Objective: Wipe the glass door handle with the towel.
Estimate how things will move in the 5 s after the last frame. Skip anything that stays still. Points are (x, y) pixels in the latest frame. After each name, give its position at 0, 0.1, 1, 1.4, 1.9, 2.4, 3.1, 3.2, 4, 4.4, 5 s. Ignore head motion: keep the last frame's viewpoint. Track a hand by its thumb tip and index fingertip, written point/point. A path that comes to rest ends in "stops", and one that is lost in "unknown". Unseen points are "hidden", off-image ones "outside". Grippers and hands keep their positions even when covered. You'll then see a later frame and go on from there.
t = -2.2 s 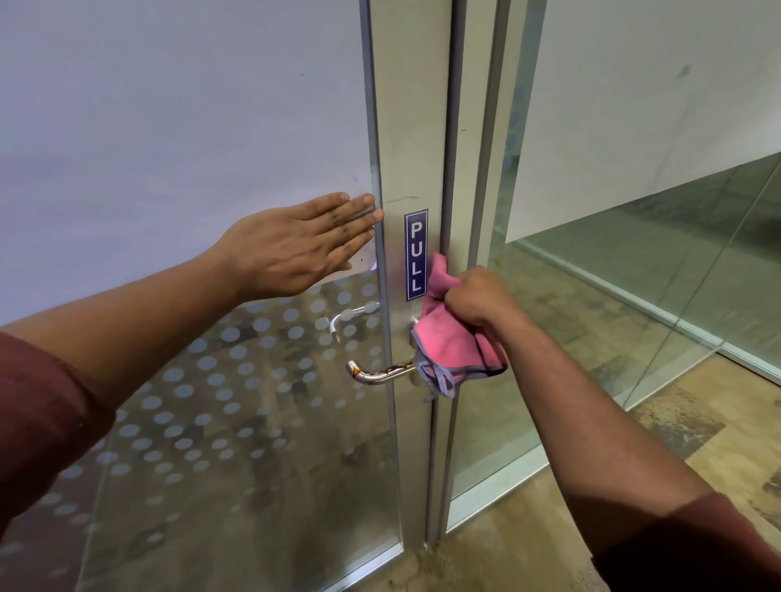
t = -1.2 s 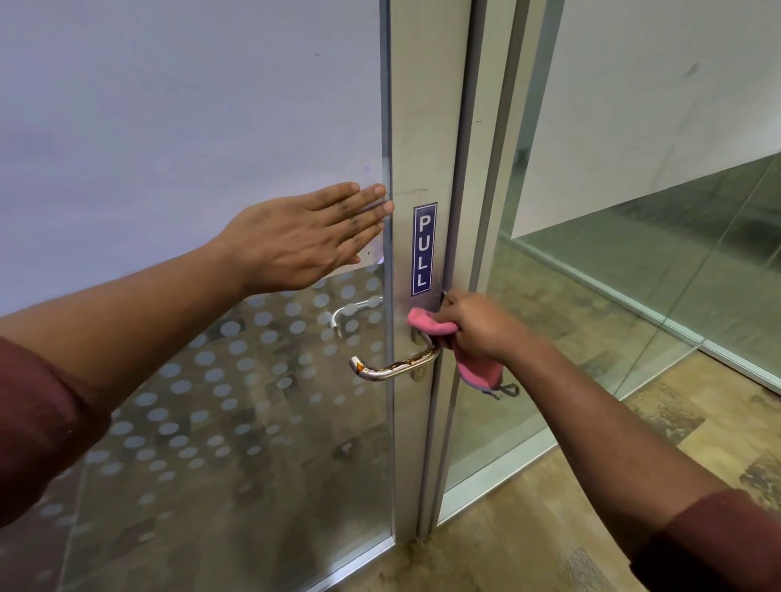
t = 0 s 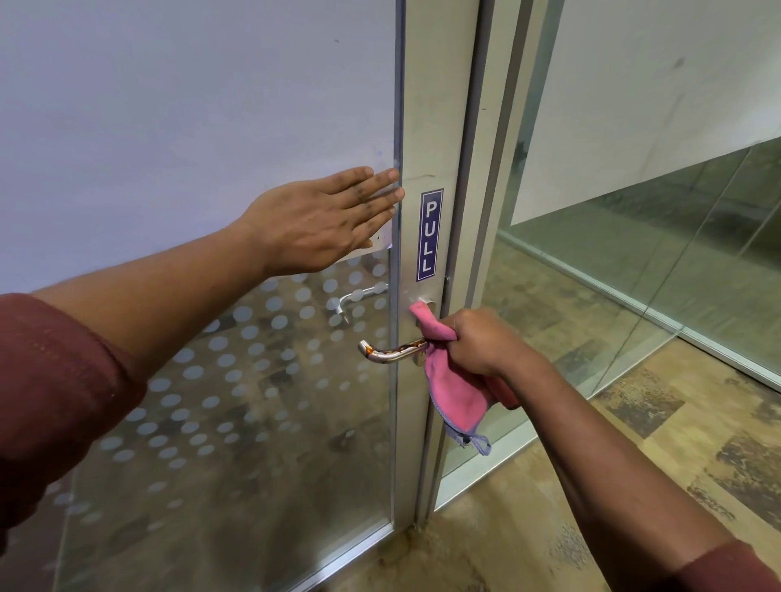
pink towel with grey trim: (458, 385) (454, 386) (409, 403) (388, 407) (350, 395) (471, 419) (465, 360) (466, 362) (452, 388) (427, 403) (361, 422)
right hand: (447, 342)/(439, 348) (444, 346)/(440, 349) (403, 359)/(406, 365) (386, 359)/(390, 371) (365, 355)/(352, 363) (450, 363)/(455, 368) (445, 321)/(428, 326) (451, 323)/(428, 327) (449, 340)/(422, 331) (432, 352)/(415, 334) (385, 376)/(383, 340)

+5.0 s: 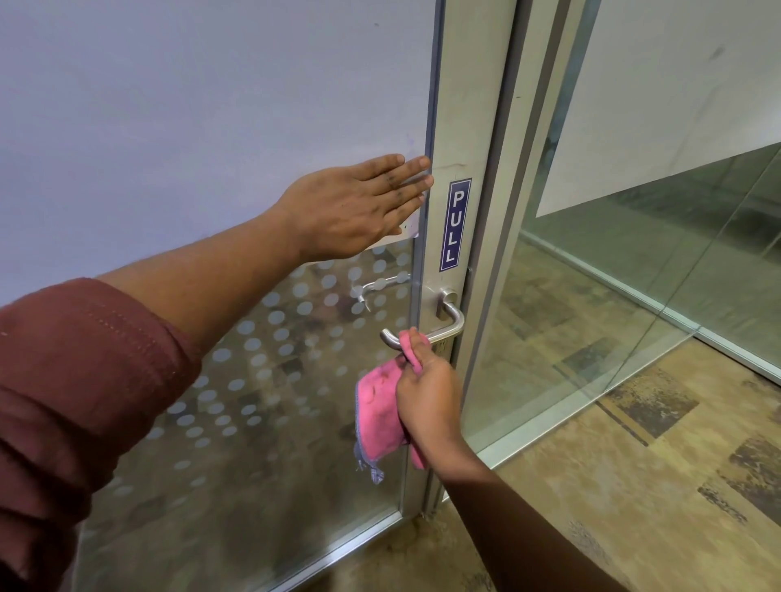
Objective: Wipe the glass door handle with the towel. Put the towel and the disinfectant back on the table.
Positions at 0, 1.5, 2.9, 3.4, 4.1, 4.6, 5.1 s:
pink towel with grey trim: (383, 409) (447, 398) outside outside outside outside outside
left hand: (406, 228)/(434, 187) (401, 231)/(436, 187) (777, 348)/(752, 400) outside outside outside outside
right hand: (407, 364)/(406, 329) (458, 352)/(435, 327) outside outside outside outside outside

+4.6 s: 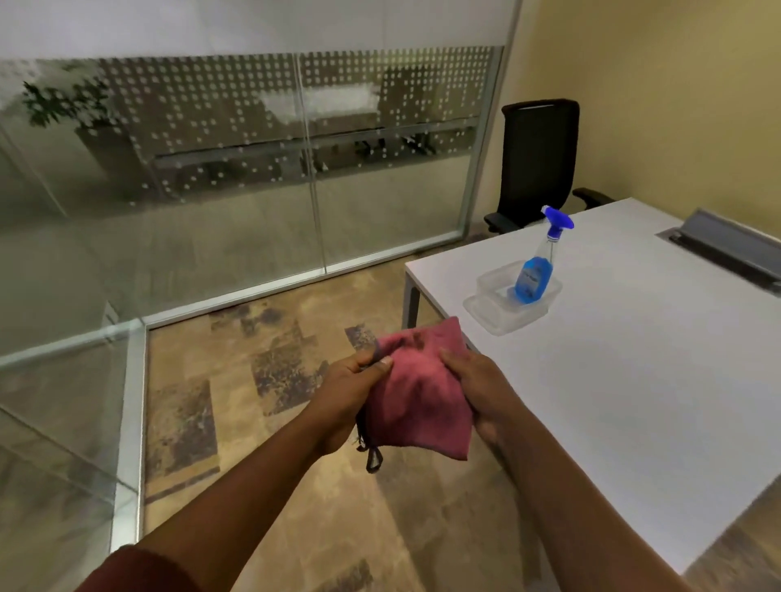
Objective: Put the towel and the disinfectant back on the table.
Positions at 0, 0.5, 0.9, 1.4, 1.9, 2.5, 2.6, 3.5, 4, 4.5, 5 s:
pink towel with grey trim: (417, 393) (471, 309) (491, 283) (502, 237) (519, 234) (505, 265) (504, 264) (509, 271) (509, 261) (503, 249) (515, 248)
left hand: (390, 360)/(400, 348) (461, 297)/(459, 315) (485, 258)/(484, 254) (472, 221)/(479, 242) (480, 229)/(500, 257) (494, 262)/(497, 258) (493, 264)/(499, 258) (495, 246)/(507, 240) (506, 248)/(513, 254) (497, 245)/(501, 247) (506, 239)/(511, 238)
right hand: (438, 348)/(424, 357) (495, 265)/(484, 265) (520, 248)/(506, 256) (528, 219)/(516, 223) (541, 232)/(533, 225) (518, 266)/(513, 261) (516, 257)/(512, 252) (530, 276)/(530, 280) (511, 248)/(510, 252) (512, 241)/(504, 247) (526, 249)/(521, 259)

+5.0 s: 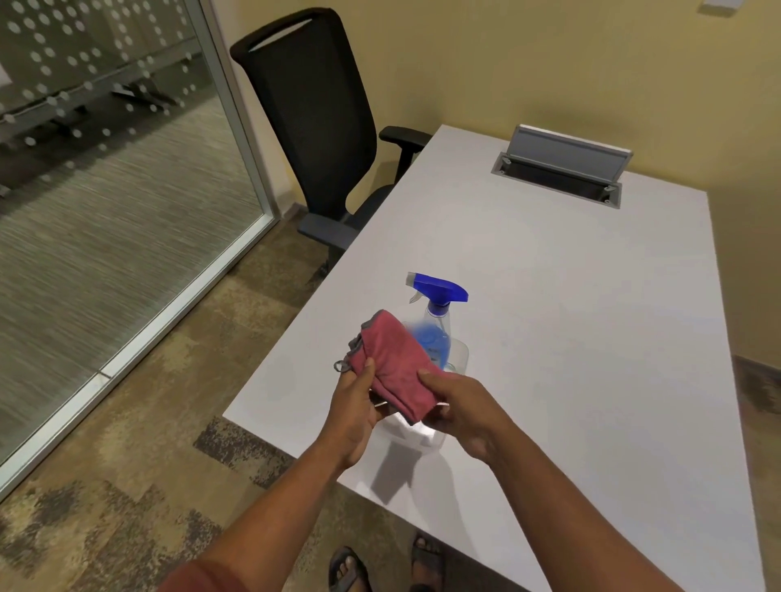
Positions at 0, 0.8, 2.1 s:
pink towel with grey trim: (395, 365) (409, 403) (414, 397)
left hand: (375, 358)/(379, 344) (386, 375)/(381, 372) (387, 360)/(379, 366)
right hand: (418, 372)/(414, 378) (438, 405)/(448, 402) (465, 373)/(465, 382)

